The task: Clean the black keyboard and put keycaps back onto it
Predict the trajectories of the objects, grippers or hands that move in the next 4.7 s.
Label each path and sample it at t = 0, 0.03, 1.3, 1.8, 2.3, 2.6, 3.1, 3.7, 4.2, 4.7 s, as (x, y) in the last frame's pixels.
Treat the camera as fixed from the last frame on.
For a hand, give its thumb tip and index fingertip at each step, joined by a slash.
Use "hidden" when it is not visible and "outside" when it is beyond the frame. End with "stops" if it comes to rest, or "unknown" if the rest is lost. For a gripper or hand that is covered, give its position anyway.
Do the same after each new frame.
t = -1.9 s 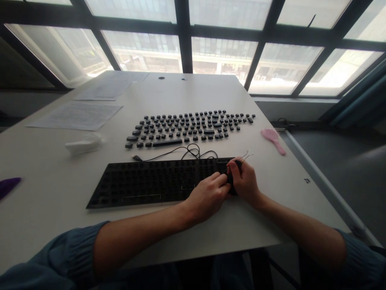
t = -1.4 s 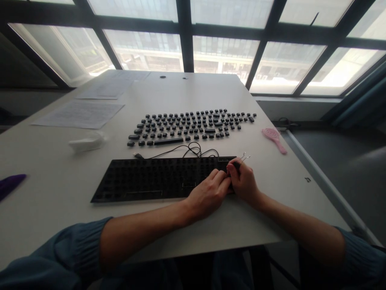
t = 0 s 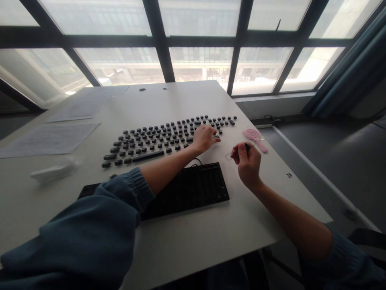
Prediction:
wire keycap puller with black handle: (247, 148) (247, 148) (221, 177) (225, 187) (226, 188) (234, 173) (234, 182) (235, 175) (257, 159) (256, 159)
small black keycap: hidden hidden hidden hidden hidden hidden hidden (220, 184) (223, 134) (225, 138)
left hand: (219, 138)/(217, 134) (219, 138)/(216, 133) (213, 206)/(210, 199) (215, 206)/(211, 200) (221, 205)/(219, 192) (219, 206)/(219, 191) (223, 203)/(217, 192) (215, 193)/(221, 188) (226, 138)/(222, 135) (227, 138)/(223, 134)
right hand: (240, 143)/(236, 150) (240, 143)/(236, 150) (212, 185)/(218, 191) (218, 195)/(219, 198) (218, 193)/(220, 197) (222, 182)/(224, 188) (223, 187)/(222, 191) (223, 173)/(226, 183) (246, 153)/(244, 163) (244, 153)/(243, 162)

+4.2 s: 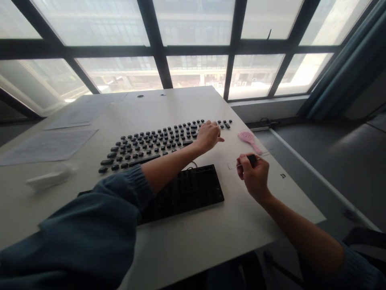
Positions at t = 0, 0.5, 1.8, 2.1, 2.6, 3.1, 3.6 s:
wire keycap puller with black handle: (251, 160) (251, 158) (223, 194) (221, 186) (221, 188) (224, 176) (226, 136)
left hand: (223, 140)/(219, 138) (224, 141)/(220, 137) (221, 207)/(217, 193) (221, 204)/(216, 192) (219, 202)/(213, 192) stops
right hand: (240, 155)/(239, 164) (239, 154)/(238, 163) (223, 198)/(219, 191) (217, 191)/(224, 189) (221, 187)/(230, 195) (224, 171)/(232, 180) (224, 137)/(229, 140)

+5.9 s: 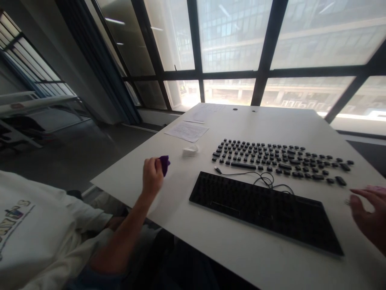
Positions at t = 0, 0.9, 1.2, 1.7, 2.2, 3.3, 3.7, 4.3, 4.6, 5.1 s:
purple cleaning cloth: (163, 165) (197, 178) (213, 191) (204, 179) (217, 186) (227, 197) (235, 197) (227, 192) (235, 196) (248, 197)
left hand: (161, 161)/(164, 160) (191, 167)/(193, 163) (213, 194)/(216, 187) (195, 172)/(194, 170) (200, 190)/(203, 168) (203, 208)/(208, 171) (203, 208)/(207, 171) (201, 202)/(206, 171) stops

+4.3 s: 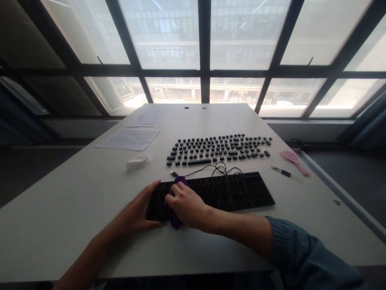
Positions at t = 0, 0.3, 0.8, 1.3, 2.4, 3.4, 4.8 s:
purple cleaning cloth: (177, 201) (187, 202) (203, 195) (192, 201) (196, 203) (219, 190) (219, 191)
right hand: (173, 204)/(172, 203) (190, 199)/(186, 198) (205, 195)/(202, 190) (189, 191)/(187, 190) (200, 198)/(193, 198) (224, 181)/(214, 179) (217, 194)/(211, 193)

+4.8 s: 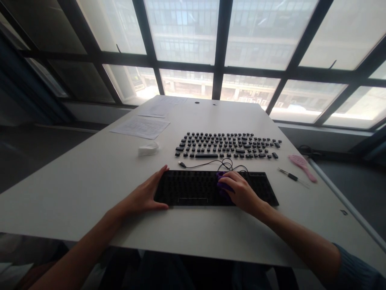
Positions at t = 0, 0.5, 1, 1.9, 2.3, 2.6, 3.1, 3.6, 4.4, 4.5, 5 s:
purple cleaning cloth: (224, 184) (215, 192) (213, 191) (244, 180) (267, 171) (257, 174) (263, 172) (260, 173) (257, 176) (253, 178) (266, 174)
right hand: (222, 187)/(216, 185) (217, 206)/(208, 194) (216, 203)/(208, 193) (244, 176)/(239, 175) (266, 167)/(262, 165) (258, 177)/(252, 173) (261, 171)/(257, 166) (260, 171)/(256, 171) (258, 179)/(251, 174) (257, 183)/(249, 179) (269, 174)/(262, 169)

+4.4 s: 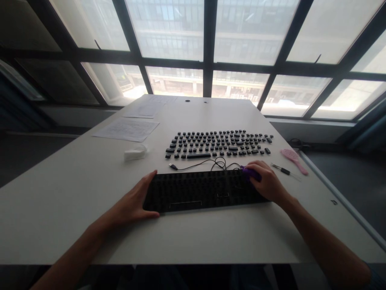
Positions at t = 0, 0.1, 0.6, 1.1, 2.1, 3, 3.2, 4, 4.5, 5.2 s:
purple cleaning cloth: (251, 173) (247, 176) (259, 171) (261, 170) (274, 175) (268, 182) (270, 172) (265, 180) (275, 173) (281, 189)
right hand: (252, 176)/(245, 172) (251, 181)/(243, 177) (262, 171)/(255, 166) (262, 174)/(255, 168) (274, 176)/(268, 174) (270, 183)/(264, 185) (269, 174)/(264, 172) (266, 185)/(257, 181) (270, 176)/(266, 171) (276, 192)/(270, 189)

